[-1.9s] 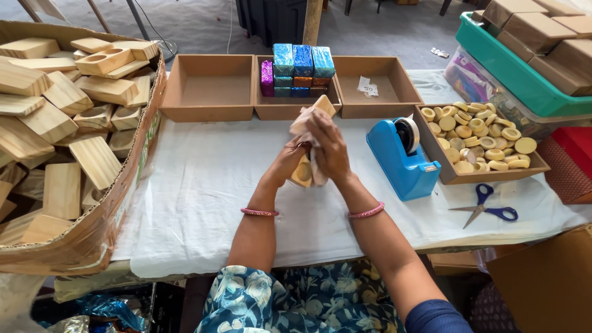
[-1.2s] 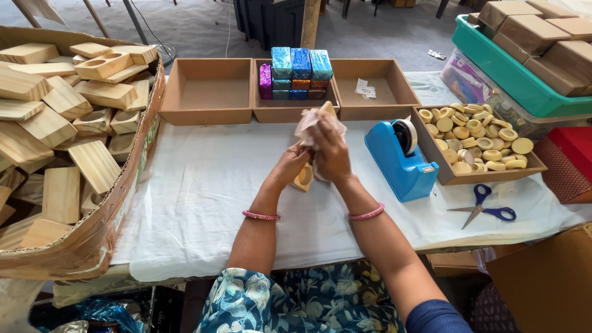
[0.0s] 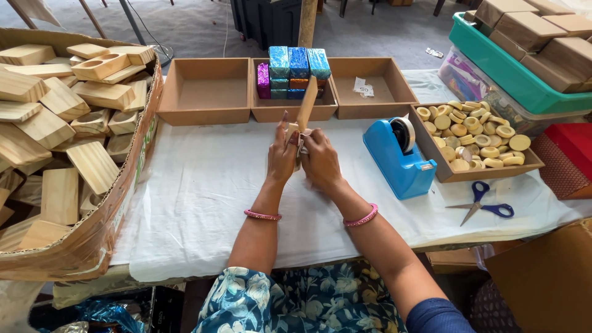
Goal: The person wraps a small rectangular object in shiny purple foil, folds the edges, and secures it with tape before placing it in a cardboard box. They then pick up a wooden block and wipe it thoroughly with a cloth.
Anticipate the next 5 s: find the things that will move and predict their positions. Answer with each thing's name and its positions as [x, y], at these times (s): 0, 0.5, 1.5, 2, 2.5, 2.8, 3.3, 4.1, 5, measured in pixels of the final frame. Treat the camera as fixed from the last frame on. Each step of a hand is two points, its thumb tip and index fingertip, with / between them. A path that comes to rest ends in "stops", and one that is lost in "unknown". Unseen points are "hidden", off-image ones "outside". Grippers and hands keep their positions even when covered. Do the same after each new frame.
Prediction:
wooden block box with swivel lid: [301, 130] [297, 134] [280, 133] [299, 143] [310, 150] [310, 149] [300, 152] [296, 120] [268, 138]
pale pink cloth: [304, 148] [305, 151] [301, 173] [317, 127] [323, 130] [335, 133] [322, 131] [305, 140] [294, 161]
left hand: [294, 131]/[283, 113] [289, 133]/[295, 128] [273, 128]/[279, 121] [286, 132]/[297, 127] [300, 147]/[309, 132] [305, 142]/[310, 130] [300, 149]/[309, 134] [275, 128]/[290, 121] [277, 141]/[267, 127]
right hand: [304, 149]/[303, 135] [308, 150]/[301, 140] [292, 164]/[285, 157] [321, 132]/[321, 115] [329, 136]/[325, 114] [340, 126]/[342, 107] [325, 135]/[316, 118] [297, 154]/[284, 145] [292, 180]/[286, 178]

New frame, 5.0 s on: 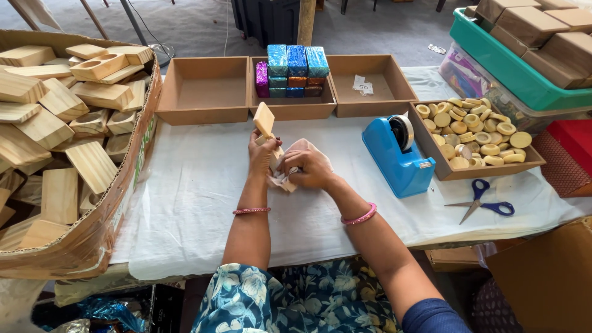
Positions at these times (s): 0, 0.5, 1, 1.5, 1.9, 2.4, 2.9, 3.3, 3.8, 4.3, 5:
wooden block box with swivel lid: [268, 137] [297, 140] [274, 124] [274, 117] [261, 112] [277, 131] [272, 129] [301, 113] [299, 136] [281, 129] [295, 150]
pale pink cloth: [294, 159] [316, 145] [296, 134] [290, 136] [288, 143] [296, 130] [320, 135] [291, 155] [305, 139] [296, 165] [313, 132]
left hand: [277, 140]/[267, 126] [309, 149]/[297, 131] [294, 142]/[297, 138] [273, 132]/[284, 131] [264, 128]/[278, 122] [264, 130]/[266, 121] [259, 129]/[267, 120] [280, 136]/[297, 131] [287, 135]/[302, 135] [264, 129]/[281, 124] [282, 131]/[298, 141]
right hand: [293, 179]/[286, 177] [313, 148]/[310, 138] [300, 141]/[293, 133] [283, 160]/[292, 124] [281, 175]/[277, 140] [303, 148]/[297, 142] [322, 144]/[316, 135] [290, 163]/[281, 144] [304, 146]/[308, 120] [296, 161]/[289, 134] [314, 138]/[311, 126]

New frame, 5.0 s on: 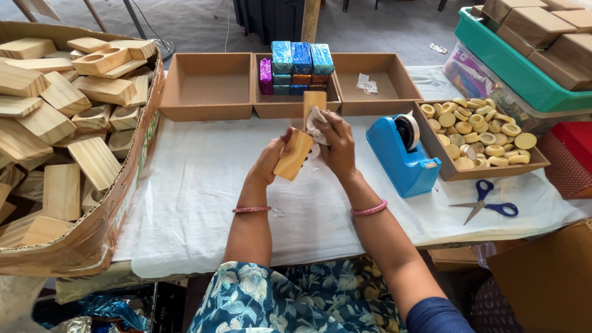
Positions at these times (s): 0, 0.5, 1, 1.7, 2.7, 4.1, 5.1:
wooden block box with swivel lid: [298, 146] [303, 156] [294, 143] [292, 125] [260, 127] [303, 136] [305, 151]
pale pink cloth: [316, 128] [334, 119] [313, 128] [291, 150] [293, 152] [319, 144] [327, 131]
left hand: [285, 127]/[301, 137] [300, 137]/[309, 150] [286, 129]/[303, 141] [274, 125]/[290, 120] [242, 127]/[264, 115] [314, 162]/[301, 124] [306, 151]/[313, 137]
right hand: [318, 134]/[314, 122] [333, 126]/[333, 110] [315, 139]/[312, 120] [298, 163]/[288, 150] [291, 161]/[291, 146] [317, 135]/[316, 130] [328, 133]/[327, 122]

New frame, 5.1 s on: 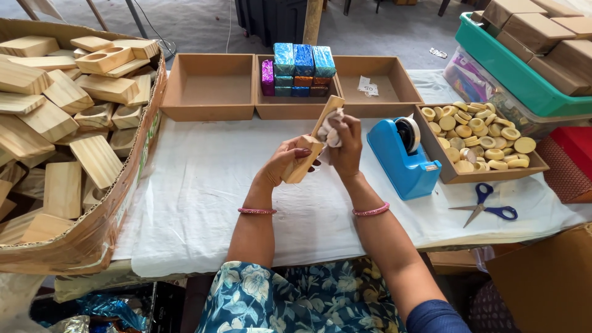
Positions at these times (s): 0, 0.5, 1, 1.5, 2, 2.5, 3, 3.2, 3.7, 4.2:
wooden block box with swivel lid: [308, 150] [308, 125] [303, 132] [305, 134] [260, 125] [287, 130] [286, 128] [284, 129] [283, 130] [306, 138]
pale pink cloth: [330, 130] [320, 139] [327, 129] [322, 136] [300, 149] [305, 154] [301, 156] [296, 153] [307, 149] [313, 166]
left hand: [310, 150]/[316, 136] [316, 154]/[298, 115] [297, 146]/[301, 117] [300, 132]/[302, 123] [248, 127]/[248, 119] [272, 124]/[265, 115] [282, 127]/[281, 118] [278, 123]/[286, 123] [275, 125]/[281, 120] [305, 134]/[301, 121]
right hand: [331, 133]/[331, 122] [320, 144]/[319, 130] [326, 129]/[332, 118] [319, 135]/[321, 123] [298, 148]/[302, 136] [304, 149]/[301, 140] [295, 158]/[295, 143] [297, 161]/[290, 149] [307, 139]/[315, 131] [309, 141]/[317, 133]

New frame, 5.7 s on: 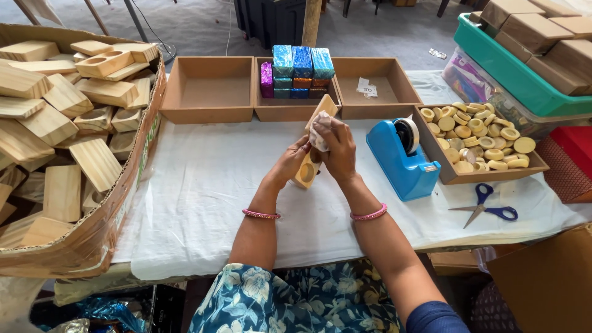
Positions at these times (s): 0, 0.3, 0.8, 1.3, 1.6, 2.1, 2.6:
pale pink cloth: [320, 131] [333, 125] [327, 127] [342, 120] [324, 129] [336, 123] [342, 120]
right hand: [315, 140]/[315, 126] [332, 127]/[332, 116] [319, 134]/[324, 118] [338, 129]/[340, 114] [317, 136]/[321, 123] [335, 130]/[335, 115] [339, 129]/[340, 112]

